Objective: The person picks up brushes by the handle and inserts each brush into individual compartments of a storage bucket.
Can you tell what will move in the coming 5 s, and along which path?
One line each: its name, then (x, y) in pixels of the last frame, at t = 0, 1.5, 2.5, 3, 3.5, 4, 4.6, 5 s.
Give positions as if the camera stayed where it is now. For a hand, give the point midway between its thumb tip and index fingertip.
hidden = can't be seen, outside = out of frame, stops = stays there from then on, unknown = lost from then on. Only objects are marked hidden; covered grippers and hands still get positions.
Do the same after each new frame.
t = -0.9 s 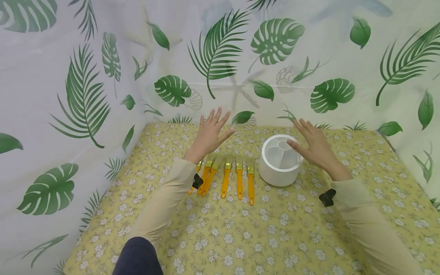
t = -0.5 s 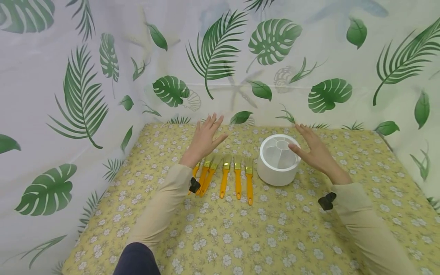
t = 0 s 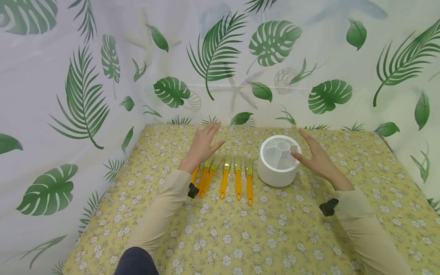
left hand: (229, 132) (214, 147) (208, 158) (206, 161) (206, 164) stops
right hand: (296, 141) (296, 151) (296, 155) (296, 156) stops

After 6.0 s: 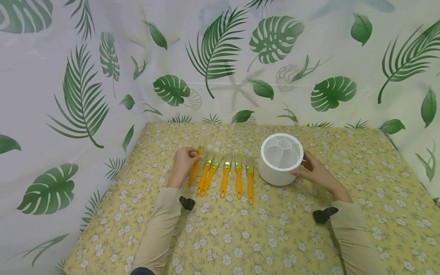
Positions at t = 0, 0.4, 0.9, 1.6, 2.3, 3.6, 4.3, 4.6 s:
orange-handled paintbrush: (198, 160) (200, 158) (203, 155) (209, 153) (214, 150) (228, 148) (233, 146) (235, 143)
left hand: (209, 152) (211, 150) (213, 148) (219, 147) (223, 144) (236, 143) (241, 142) (243, 141)

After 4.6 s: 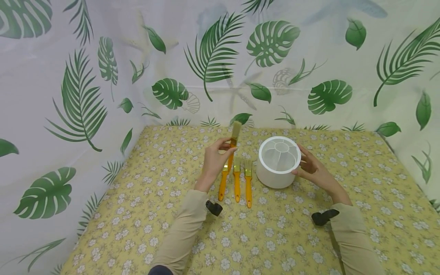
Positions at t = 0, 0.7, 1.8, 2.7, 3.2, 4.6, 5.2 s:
orange-handled paintbrush: (233, 146) (238, 142) (247, 135) (256, 130) (260, 128) (269, 130) (270, 132)
left hand: (241, 143) (245, 140) (252, 134) (259, 130) (264, 128) (272, 130) (274, 132)

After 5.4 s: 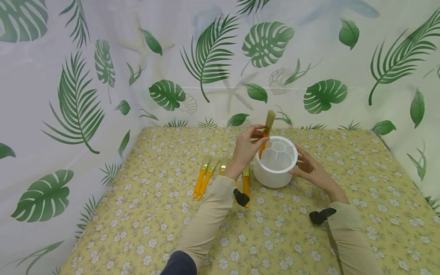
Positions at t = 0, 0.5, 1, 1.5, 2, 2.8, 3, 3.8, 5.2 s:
orange-handled paintbrush: (267, 133) (271, 143) stops
left hand: (270, 133) (265, 134) (257, 137) (253, 138) (250, 141) (245, 143) (243, 144) (237, 149) (223, 157)

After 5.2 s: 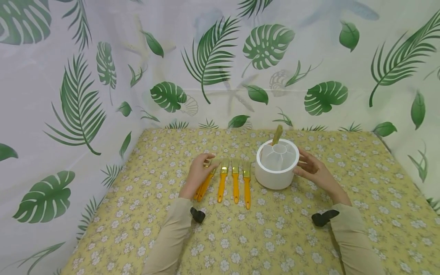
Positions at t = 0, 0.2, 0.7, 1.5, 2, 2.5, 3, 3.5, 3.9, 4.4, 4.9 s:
orange-handled paintbrush: (203, 176) (203, 176) (203, 176) (203, 176) (203, 176) (201, 176) (199, 176) (198, 173) (199, 170) (204, 167) (210, 161)
left hand: (224, 158) (223, 159) (220, 163) (214, 165) (213, 168) (211, 170) (207, 171) (208, 171) (210, 166) (214, 161) (219, 157)

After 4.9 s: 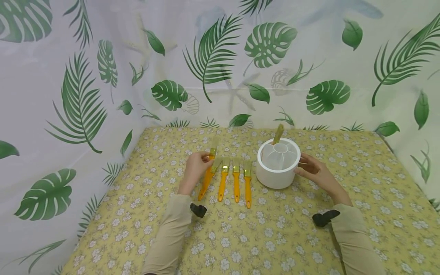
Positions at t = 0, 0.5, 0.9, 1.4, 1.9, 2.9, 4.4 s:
orange-handled paintbrush: (211, 160) (219, 157) (223, 156) (228, 154) (232, 153) (238, 152) (247, 144)
left hand: (220, 156) (226, 153) (231, 151) (236, 150) (239, 149) (245, 147) (253, 142)

